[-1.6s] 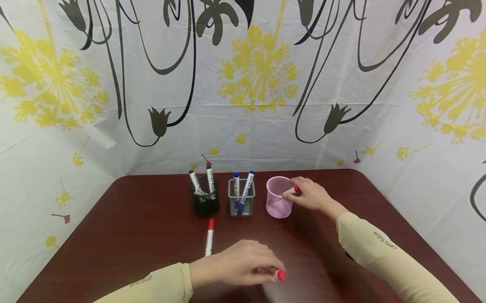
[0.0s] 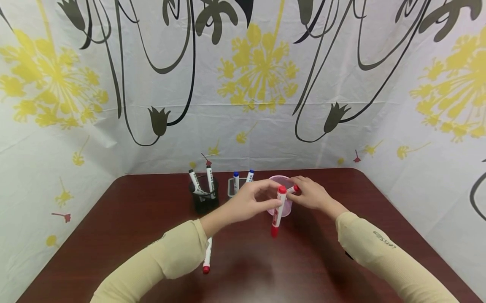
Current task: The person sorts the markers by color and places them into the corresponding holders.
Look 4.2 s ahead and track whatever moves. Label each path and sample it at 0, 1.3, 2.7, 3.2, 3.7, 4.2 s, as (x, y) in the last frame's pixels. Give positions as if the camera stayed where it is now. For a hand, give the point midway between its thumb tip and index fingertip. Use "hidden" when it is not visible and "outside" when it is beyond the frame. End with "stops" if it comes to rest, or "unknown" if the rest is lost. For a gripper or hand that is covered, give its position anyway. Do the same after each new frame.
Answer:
white marker with red cap: (278, 212) (276, 181) (277, 167) (277, 169) (277, 176) (274, 184)
left hand: (287, 198) (285, 168) (284, 153) (284, 156) (286, 166) (282, 171)

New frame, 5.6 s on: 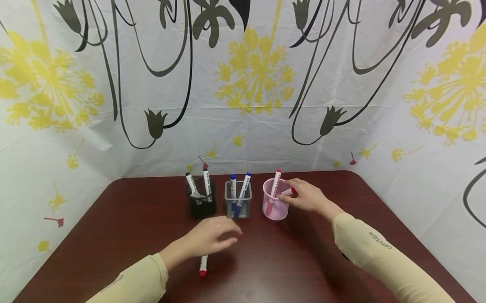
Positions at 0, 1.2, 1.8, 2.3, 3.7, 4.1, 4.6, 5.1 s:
white marker with red cap: (204, 261) (211, 247) (219, 257) (236, 265) (249, 245) (253, 232) (258, 207) (262, 187)
left hand: (243, 237) (217, 264) (230, 264) (244, 267) (259, 238) (263, 222) (266, 195) (268, 173)

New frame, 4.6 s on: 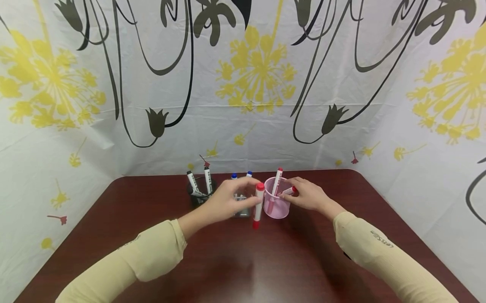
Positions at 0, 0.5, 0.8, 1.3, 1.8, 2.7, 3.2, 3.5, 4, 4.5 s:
white marker with red cap: (258, 205) (262, 186) (262, 176) (268, 163) (273, 156) (278, 156) (278, 166) (278, 172) (278, 186) (271, 194)
left hand: (267, 194) (269, 172) (269, 162) (276, 148) (282, 141) (287, 142) (287, 152) (286, 159) (287, 170) (283, 167)

